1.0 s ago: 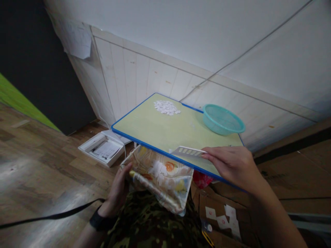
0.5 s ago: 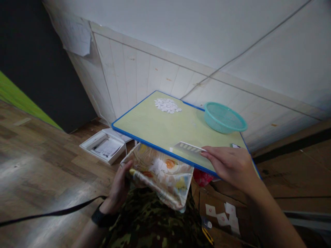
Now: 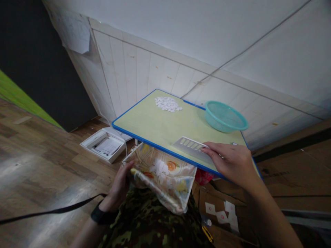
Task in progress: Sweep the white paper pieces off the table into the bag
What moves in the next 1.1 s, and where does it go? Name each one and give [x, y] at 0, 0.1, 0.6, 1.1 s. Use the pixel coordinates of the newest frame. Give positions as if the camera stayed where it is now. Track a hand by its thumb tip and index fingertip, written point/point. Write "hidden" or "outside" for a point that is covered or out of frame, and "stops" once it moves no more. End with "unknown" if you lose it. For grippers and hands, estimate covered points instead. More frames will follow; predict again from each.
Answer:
white slotted plastic scraper: [192, 148] [191, 145] [179, 110] [175, 109]
right hand: [207, 149]/[202, 149] [206, 145]/[201, 144] [187, 108]/[185, 108] [182, 109]/[181, 109]

